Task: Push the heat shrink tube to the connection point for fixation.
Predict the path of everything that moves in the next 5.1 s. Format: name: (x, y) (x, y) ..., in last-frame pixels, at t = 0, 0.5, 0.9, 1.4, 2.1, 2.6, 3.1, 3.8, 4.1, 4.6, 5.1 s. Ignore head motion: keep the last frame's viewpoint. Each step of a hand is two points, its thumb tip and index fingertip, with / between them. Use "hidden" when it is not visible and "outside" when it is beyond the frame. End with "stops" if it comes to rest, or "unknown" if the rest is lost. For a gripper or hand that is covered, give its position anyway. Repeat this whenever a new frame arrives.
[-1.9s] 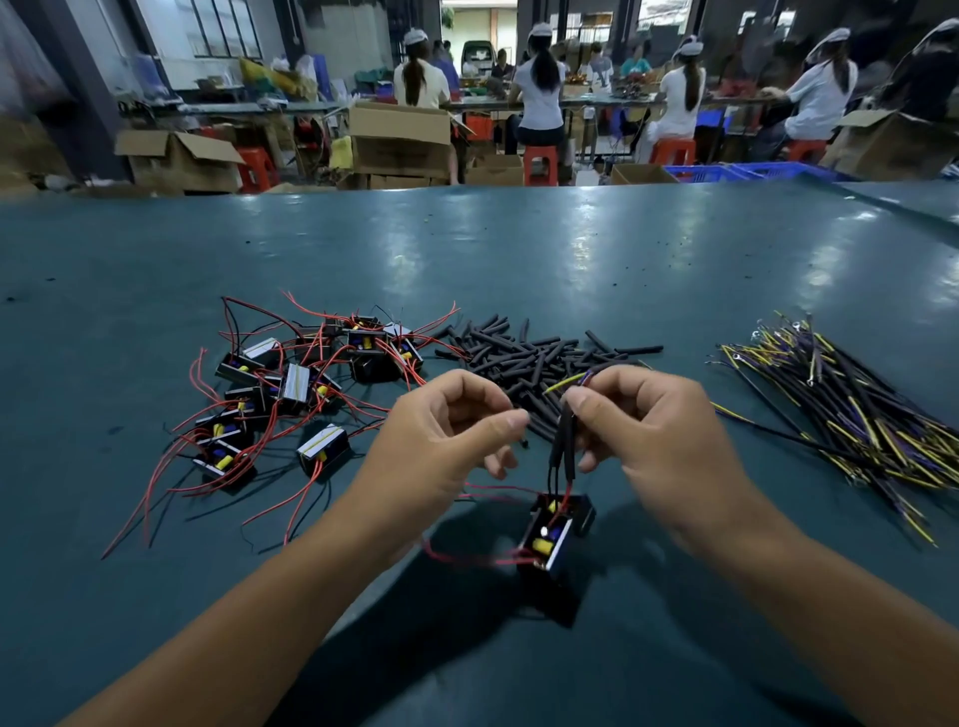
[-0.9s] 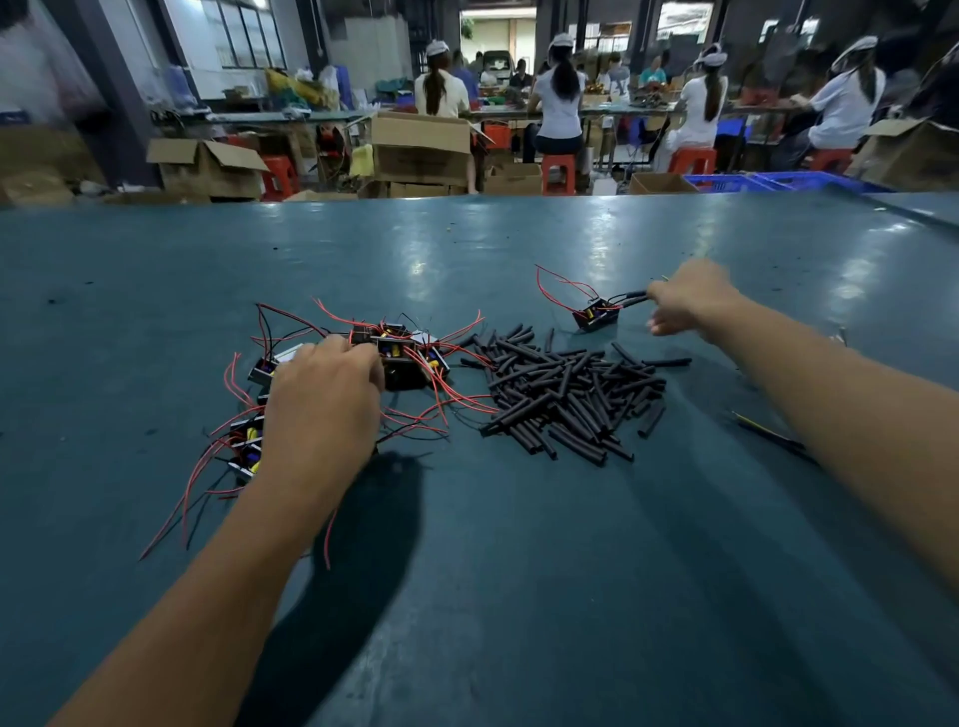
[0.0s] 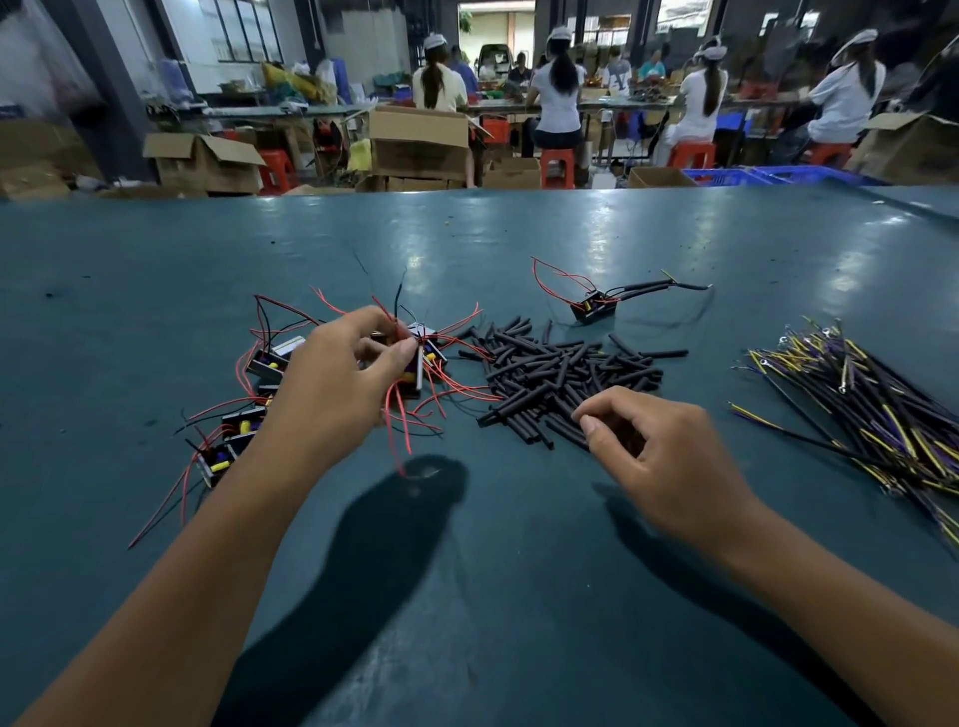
small black module with red wires: (405, 372) (513, 434) (545, 506) (521, 513) stops
small black module with red wires: (334, 392) (334, 392) (334, 392) (334, 392) (324, 374) (362, 336) (303, 300) (241, 311) (248, 316) (204, 307) (275, 371)
small black module with red wires: hidden hidden hidden hidden hidden hidden hidden hidden (361, 327) (372, 273) (394, 306)
left hand: (410, 341)/(411, 347) (514, 426)/(532, 399) (553, 505)/(546, 489) (347, 362)/(338, 358) (350, 382)/(307, 376) (351, 324)/(368, 333) (288, 288)/(330, 284) (244, 283)/(294, 306) (257, 272)/(306, 311) (210, 260)/(278, 304) (337, 299)/(344, 315)
right hand: (588, 419)/(580, 427) (584, 424)/(579, 433) (551, 457)/(567, 465) (542, 476)/(566, 487) (566, 486)/(566, 485) (549, 461)/(555, 446) (568, 421)/(569, 423) (415, 324)/(423, 311) (344, 349)/(343, 332) (361, 247)/(357, 246) (351, 277)/(352, 274)

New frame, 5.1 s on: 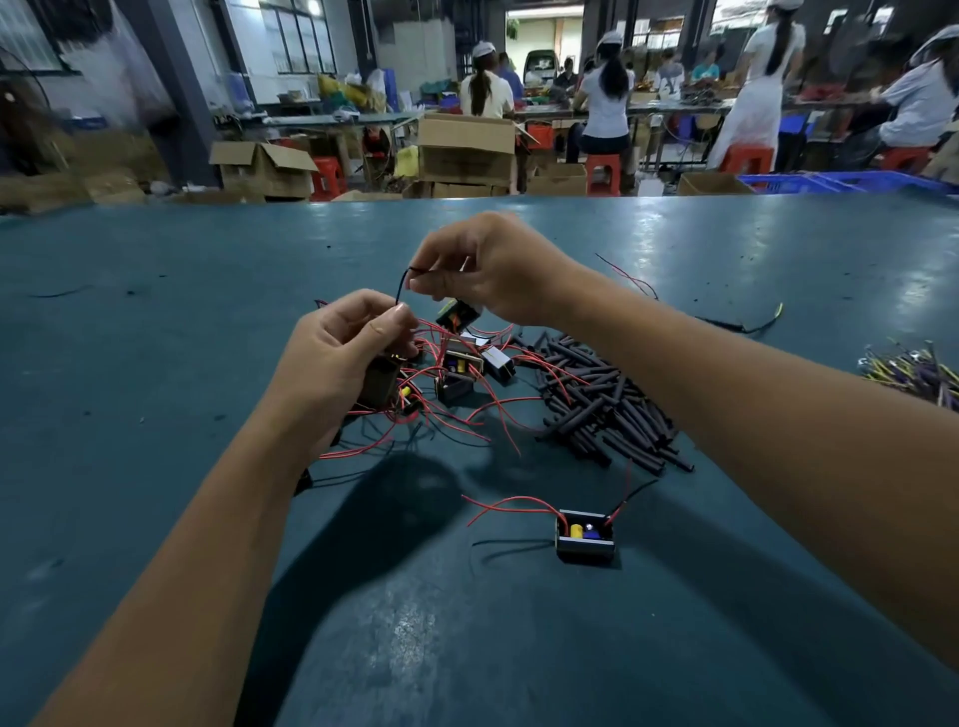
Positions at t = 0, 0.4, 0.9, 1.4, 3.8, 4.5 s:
small black module with red wires: (584, 535) (584, 535) (584, 535) (584, 535) (763, 390) outside
small black module with red wires: (378, 382) (354, 380) hidden hidden (383, 329) (479, 374)
small black module with red wires: (457, 313) (502, 302) (697, 417) (715, 503) (501, 445) (578, 493)
left hand: (406, 306)/(411, 322) (394, 299)/(404, 321) (518, 366)/(525, 375) (569, 406)/(565, 412) (403, 280)/(429, 293) (481, 317)/(526, 329)
right hand: (418, 284)/(417, 280) (446, 273)/(439, 272) (570, 347)/(572, 354) (618, 408)/(625, 423) (732, 406)/(748, 367) (566, 574)/(540, 437)

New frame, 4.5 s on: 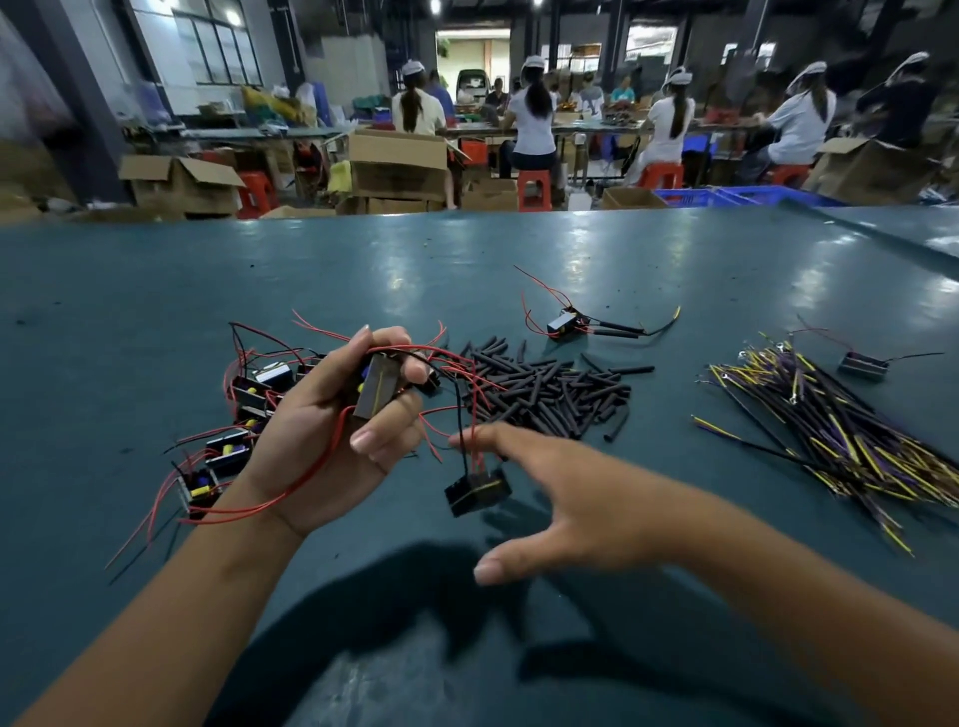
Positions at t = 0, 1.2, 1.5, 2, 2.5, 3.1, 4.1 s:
small black module with red wires: (376, 388) (426, 485) (433, 494) (434, 488) (438, 505) (435, 484) (439, 469)
small black module with red wires: (478, 492) (548, 493) (555, 502) (570, 499) (560, 504) (569, 491) (557, 523)
left hand: (383, 335)/(420, 344) (428, 482)/(448, 474) (440, 490)/(461, 482) (430, 493)/(465, 460) (435, 507)/(447, 488) (459, 432)/(456, 439) (476, 488)/(457, 463)
right hand: (470, 568)/(449, 444) (542, 516)/(546, 473) (549, 520)/(555, 484) (562, 519)/(573, 485) (549, 528)/(565, 491) (528, 411)/(522, 419) (530, 526)/(554, 497)

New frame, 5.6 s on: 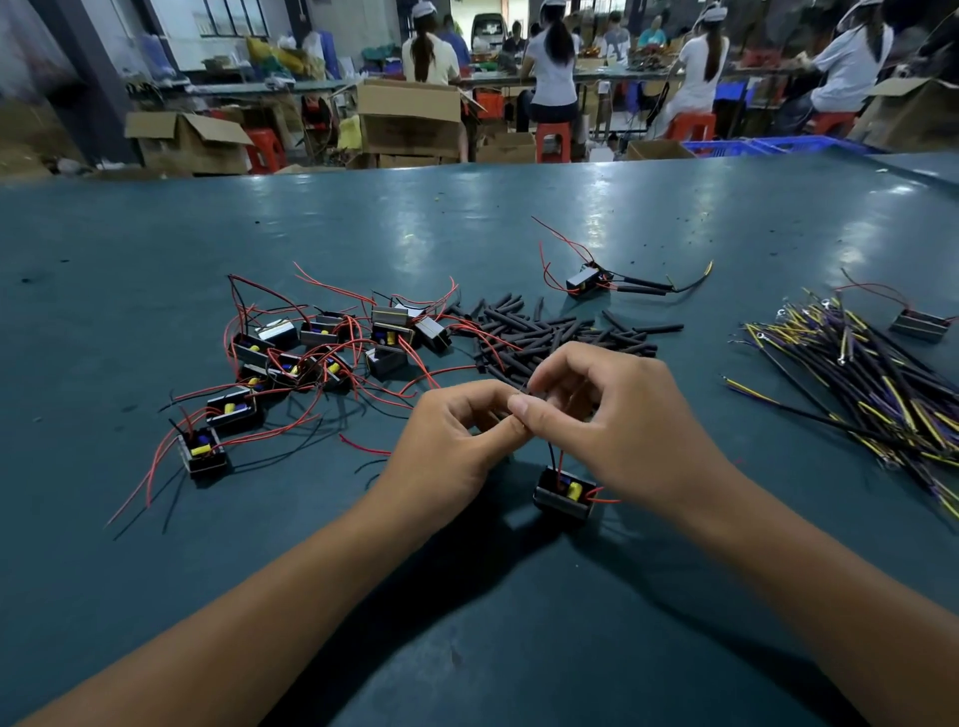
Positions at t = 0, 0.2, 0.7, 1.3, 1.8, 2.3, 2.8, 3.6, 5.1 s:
small black module with red wires: (565, 495) (565, 505) (503, 514) (498, 520) (497, 520) (497, 522) (496, 522) (492, 513) (487, 511)
left hand: (541, 407)/(539, 421) (540, 419)/(545, 431) (549, 423)/(567, 436) (553, 434)/(566, 457) (548, 438)/(562, 456) (554, 437)/(567, 460) (553, 437)/(567, 457) (546, 438)/(563, 433) (541, 430)/(560, 430)
right hand: (512, 398)/(535, 398) (514, 398)/(529, 396) (556, 409)/(535, 399) (559, 416)/(558, 415) (552, 420)/(558, 425) (561, 413)/(561, 421) (560, 426)/(561, 428) (551, 409)/(558, 440) (557, 408)/(562, 419)

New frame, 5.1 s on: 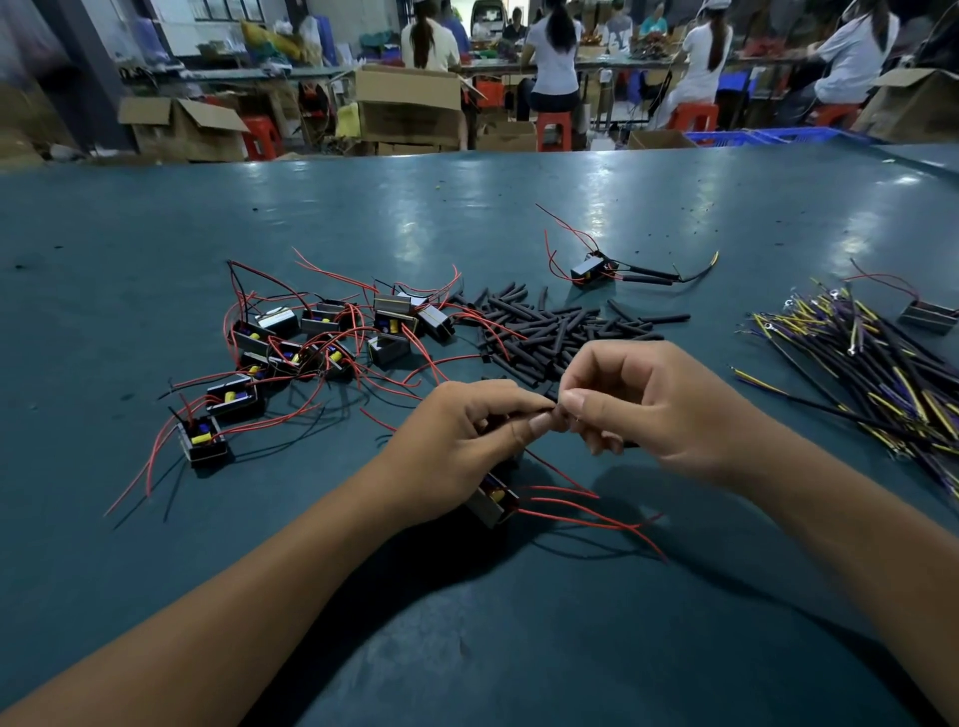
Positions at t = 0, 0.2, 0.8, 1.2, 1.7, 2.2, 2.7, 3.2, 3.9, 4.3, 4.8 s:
small black module with red wires: (491, 501) (490, 501) (486, 498) (476, 501) (475, 503) (477, 501) (470, 504) (476, 496) (476, 510) (479, 505) (484, 508)
left hand: (546, 420)/(565, 419) (548, 406)/(554, 413) (539, 406)/(543, 408) (534, 416)/(542, 418) (541, 416)/(543, 422) (540, 413)/(544, 414) (534, 404)/(538, 416) (536, 409)/(537, 408) (546, 416)/(550, 426) (541, 425)/(546, 427) (545, 426)/(550, 421)
right hand: (563, 398)/(568, 408) (565, 399)/(567, 401) (569, 405)/(565, 423) (562, 404)/(568, 426) (578, 381)/(583, 404) (558, 418)/(567, 432) (562, 389)/(569, 404) (570, 418)/(578, 427) (580, 404)/(583, 421) (576, 393)/(579, 423) (571, 426)/(579, 437)

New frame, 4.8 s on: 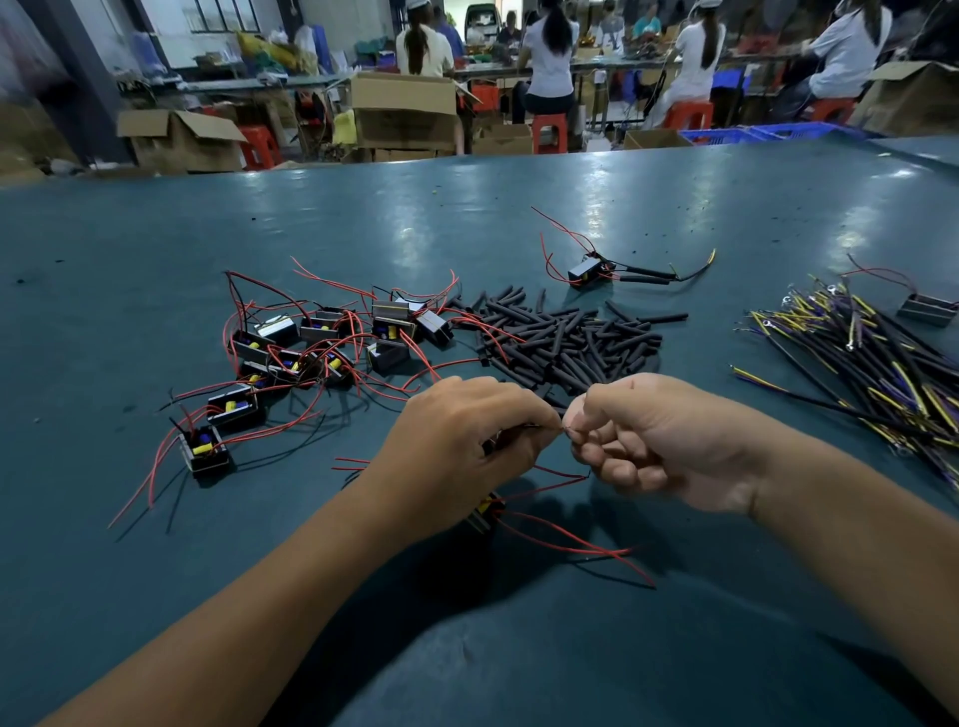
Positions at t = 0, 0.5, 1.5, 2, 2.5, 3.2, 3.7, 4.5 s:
small black module with red wires: (497, 475) (497, 475) (507, 459) (502, 459) (501, 457) (492, 465) (486, 462) (496, 455)
small black module with red wires: (484, 513) (481, 515) (501, 503) (496, 502) (497, 499) (493, 501) (489, 518) (535, 491)
black heat shrink tube: hidden hidden (606, 356) (573, 346) (567, 353) (547, 374) (521, 399) hidden
left hand: (544, 429)/(549, 424) (552, 421)/(554, 431) (532, 404)/(534, 404) (535, 407)/(536, 410) (538, 404)/(537, 406) (521, 434)/(522, 425) (478, 482)/(501, 424) (518, 497)/(502, 435)
right hand: (570, 428)/(578, 439) (581, 393)/(586, 408) (606, 334)/(585, 312) (586, 330)/(589, 310) (571, 336)/(580, 313) (550, 352)/(563, 334) (519, 389)/(536, 355) (514, 429)/(514, 415)

